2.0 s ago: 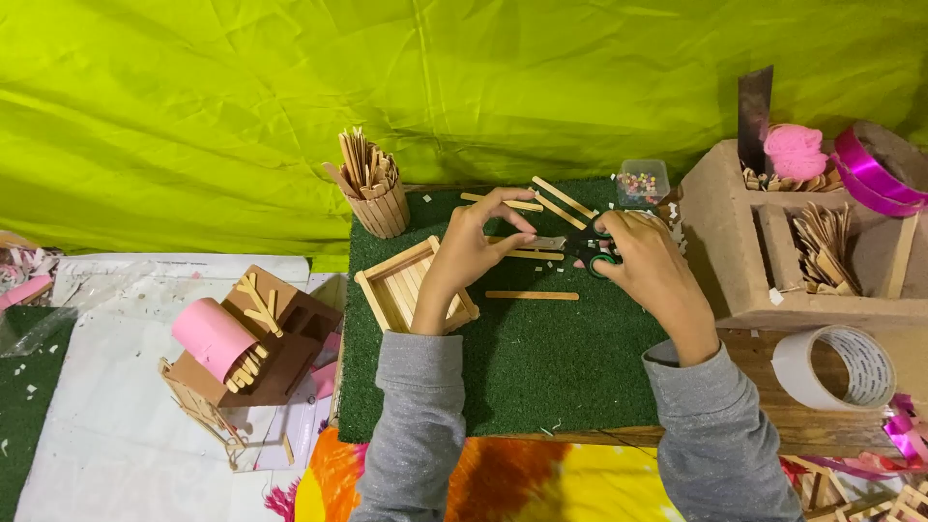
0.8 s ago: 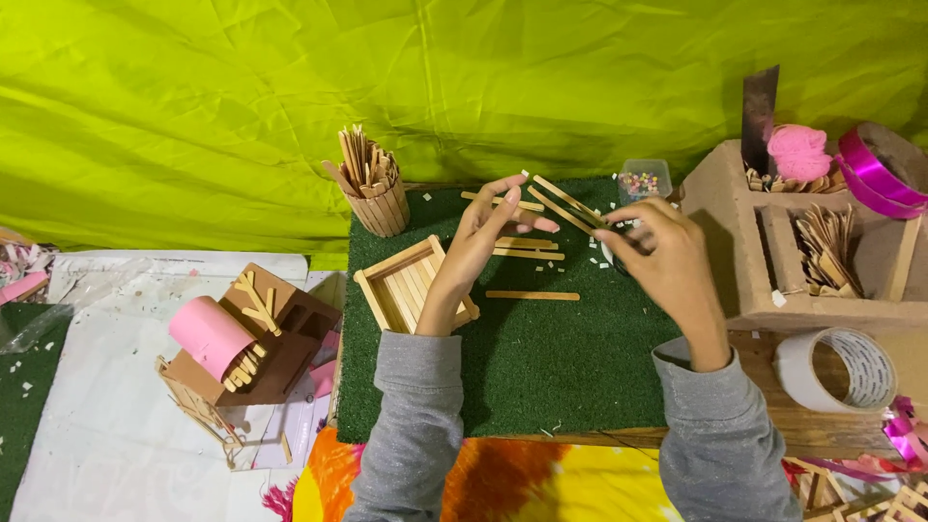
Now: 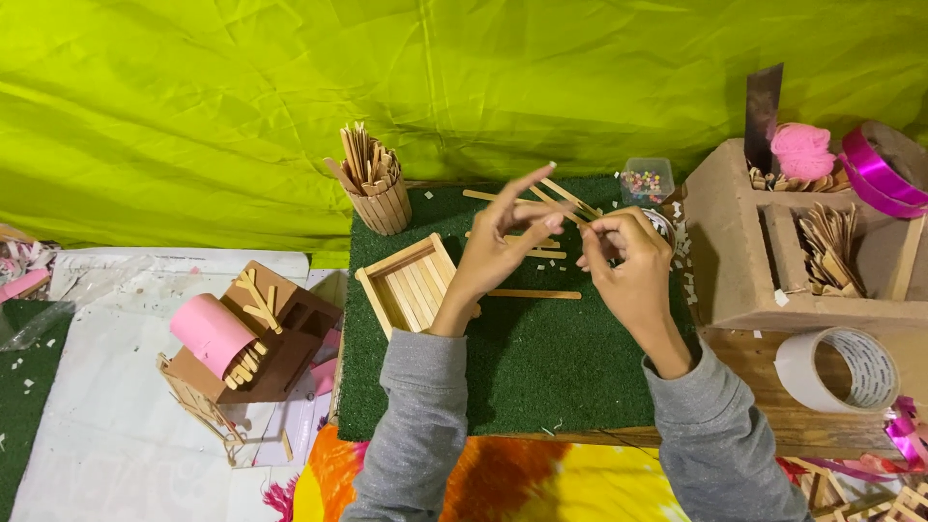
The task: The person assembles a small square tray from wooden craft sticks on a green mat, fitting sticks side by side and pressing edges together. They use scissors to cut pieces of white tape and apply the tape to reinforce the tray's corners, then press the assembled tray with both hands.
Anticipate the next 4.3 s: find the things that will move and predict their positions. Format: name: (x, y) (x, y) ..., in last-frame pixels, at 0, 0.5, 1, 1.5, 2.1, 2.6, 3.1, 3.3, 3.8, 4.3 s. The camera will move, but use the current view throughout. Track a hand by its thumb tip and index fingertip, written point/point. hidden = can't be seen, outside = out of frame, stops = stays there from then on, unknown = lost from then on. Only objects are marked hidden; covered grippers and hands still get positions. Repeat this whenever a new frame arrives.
wooden craft stick: (535, 294) (532, 296) (577, 239) (586, 232) (590, 246) (585, 245) (586, 243) (587, 243) (593, 228) (602, 211)
small white tape piece: (552, 164) (515, 166) (539, 207) (532, 203) (528, 207) hidden hidden hidden (527, 195) (525, 189)
left hand: (553, 218)/(547, 167) (527, 199)/(514, 170) (535, 243)/(531, 212) (531, 247)/(527, 206) (542, 249)/(523, 213) (544, 250)/(520, 213) (548, 250)/(519, 215) (552, 251)/(518, 212) (555, 247)/(524, 202) (556, 242)/(522, 197)
right hand: (593, 228)/(591, 229) (556, 306)/(553, 286) (592, 237)/(605, 217) (602, 222)/(621, 209) (563, 249)/(562, 248) (560, 249)/(559, 249) (560, 249)/(561, 249) (560, 250)/(561, 249) (603, 220)/(598, 230) (609, 216)/(644, 199)

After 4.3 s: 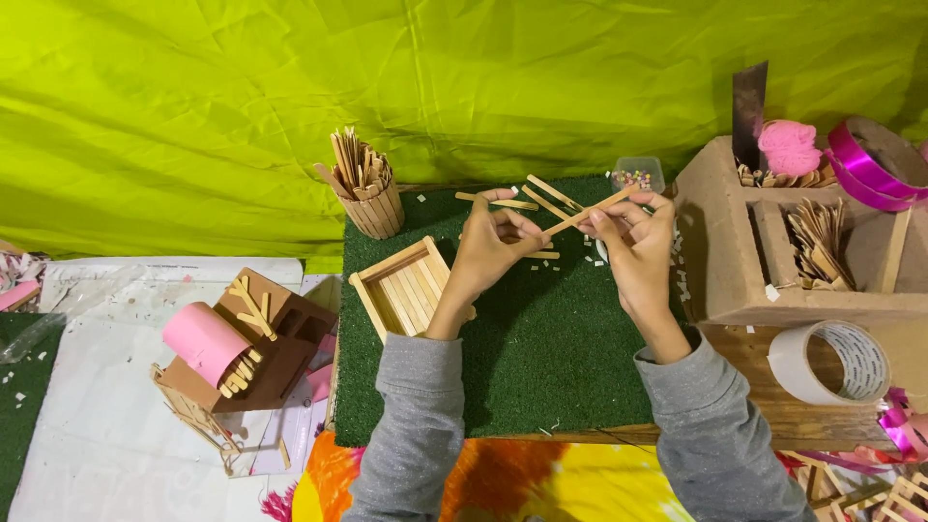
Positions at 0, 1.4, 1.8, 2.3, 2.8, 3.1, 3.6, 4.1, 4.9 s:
wooden craft stick: (590, 210) (571, 250) (574, 252) (577, 219) (590, 213) (590, 214) (589, 215) (590, 214) (584, 206)
small white tape piece: (515, 190) (566, 225) hidden hidden hidden hidden hidden hidden (543, 219)
left hand: (546, 242)/(512, 198) (553, 236)/(562, 225) (544, 233)/(545, 193) (540, 227)/(533, 192) (542, 239)/(528, 196) (546, 239)/(527, 196) (546, 240)/(526, 197) (548, 238)/(521, 198) (532, 226)/(507, 187)
right hand: (598, 215)/(632, 198) (570, 225)/(574, 222) (591, 219)/(590, 222) (583, 223)/(583, 222) (566, 232)/(570, 230) (564, 232)/(565, 230) (564, 232)/(565, 232) (564, 230)/(563, 229) (602, 197)/(645, 160)

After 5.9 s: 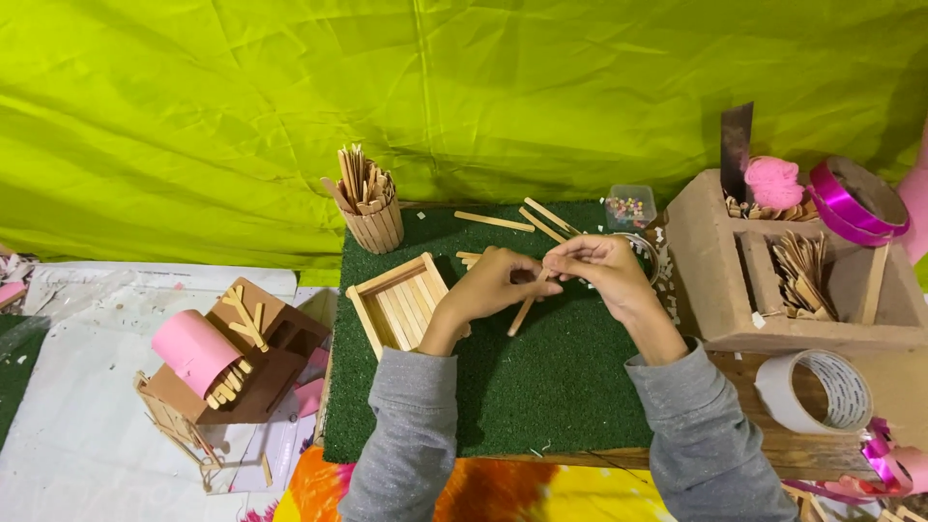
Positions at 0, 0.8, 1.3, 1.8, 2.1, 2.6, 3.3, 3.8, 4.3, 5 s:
left hand: (550, 291)/(545, 287) (542, 276)/(548, 261) (541, 273)/(545, 261) (535, 275)/(543, 264) (536, 278)/(546, 265) (537, 278)/(543, 266) (535, 279)/(544, 266) (541, 281)/(541, 269) (540, 283)/(541, 252) (536, 278)/(545, 247)

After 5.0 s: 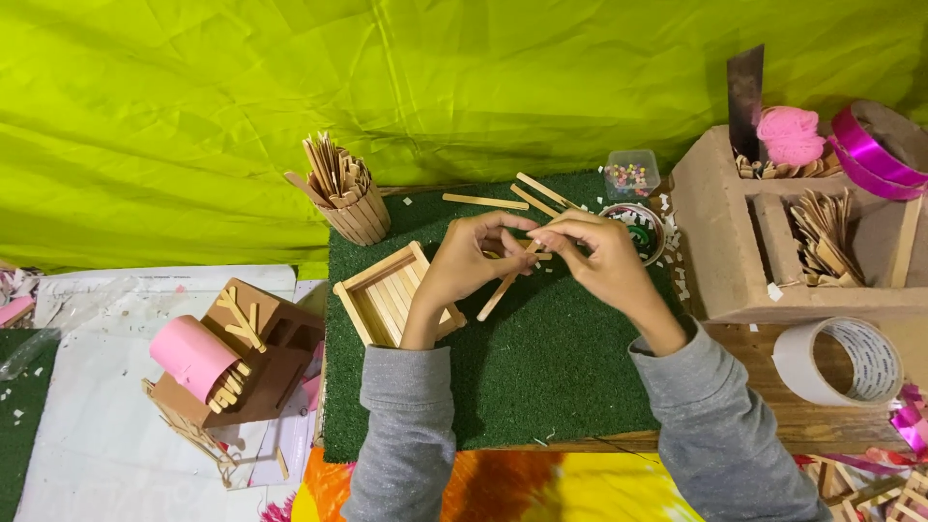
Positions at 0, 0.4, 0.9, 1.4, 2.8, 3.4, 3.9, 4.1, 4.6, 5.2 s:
left hand: (526, 264)/(533, 229) (527, 262)/(530, 244) (529, 264)/(528, 248) (526, 269)/(527, 253) (529, 268)/(529, 250) (532, 261)/(531, 245) (530, 263)/(530, 244) (532, 260)/(530, 243) (531, 262)/(531, 244) (525, 244)/(521, 225)
right hand: (546, 233)/(536, 237) (549, 242)/(538, 233) (550, 246)/(538, 243) (547, 250)/(537, 246) (545, 242)/(534, 234) (543, 237)/(539, 231) (550, 230)/(547, 236) (543, 234)/(543, 233) (541, 234)/(543, 235) (629, 219)/(631, 216)

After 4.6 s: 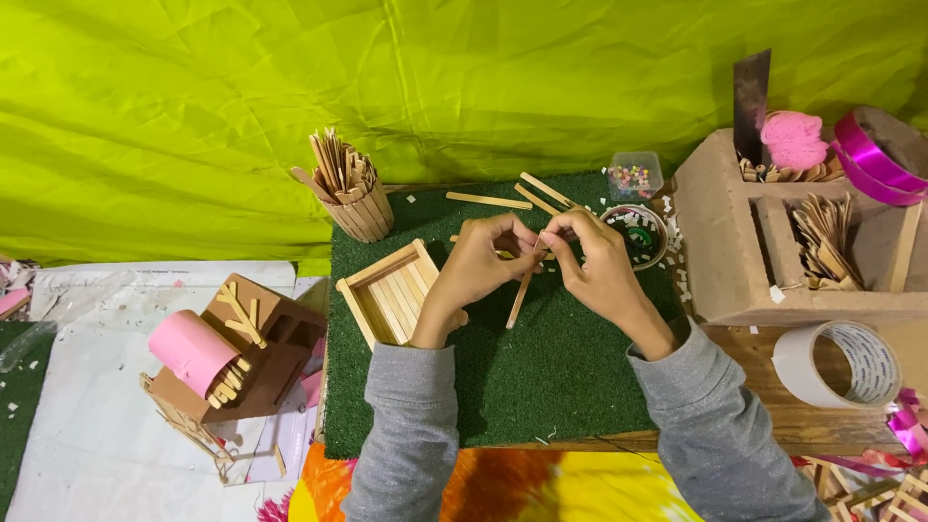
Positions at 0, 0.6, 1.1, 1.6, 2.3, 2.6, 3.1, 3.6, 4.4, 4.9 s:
wooden craft stick: (525, 283) (524, 267) (516, 225) (536, 250) (526, 266) (522, 271) (519, 279) stops
left hand: (536, 259)/(535, 242) (530, 242)/(526, 223) (496, 197)/(486, 196) (529, 255)/(530, 231) (537, 262)/(542, 231) (535, 261)/(538, 241) (535, 261)/(533, 247) stops
right hand: (546, 232)/(548, 233) (633, 219)/(635, 216) (601, 221)/(584, 214) (571, 223)/(573, 201) (570, 224)/(567, 217) (557, 237)/(547, 231) (552, 245)/(541, 240) stops

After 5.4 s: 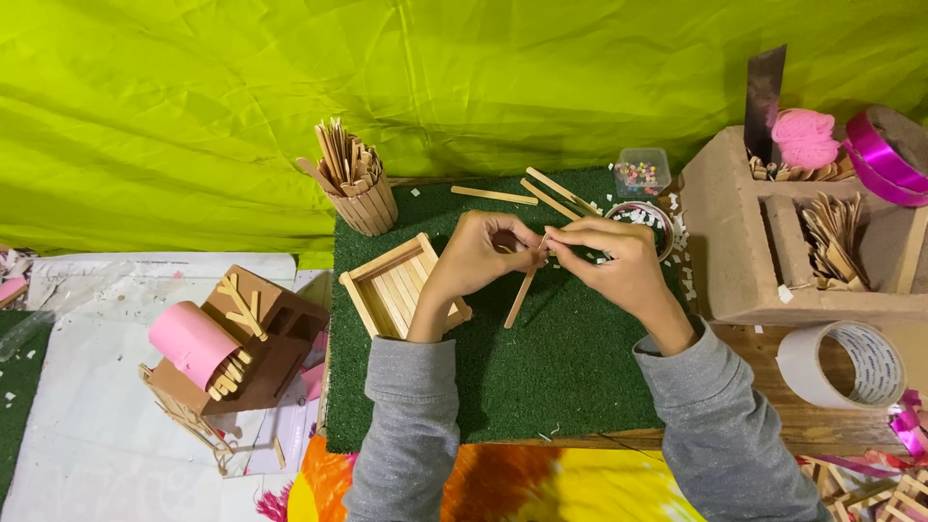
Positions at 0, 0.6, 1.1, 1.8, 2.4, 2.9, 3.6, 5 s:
wooden craft stick: (528, 283) (529, 282) (535, 276) (533, 276) (535, 271) (537, 242) (444, 335) (413, 335)
left hand: (538, 261)/(539, 247) (535, 260)/(540, 246) (540, 252)/(539, 237) (543, 253)/(542, 238) (542, 246)/(542, 222) (516, 213)/(514, 200) (408, 361)/(401, 348) (372, 363)/(351, 348)
right hand: (557, 242)/(546, 236) (555, 238)/(548, 234) (552, 236)/(551, 227) (557, 230)/(553, 233) (642, 208)/(645, 207) (570, 271)/(555, 269) (498, 323)/(488, 316) (462, 314)/(454, 315)

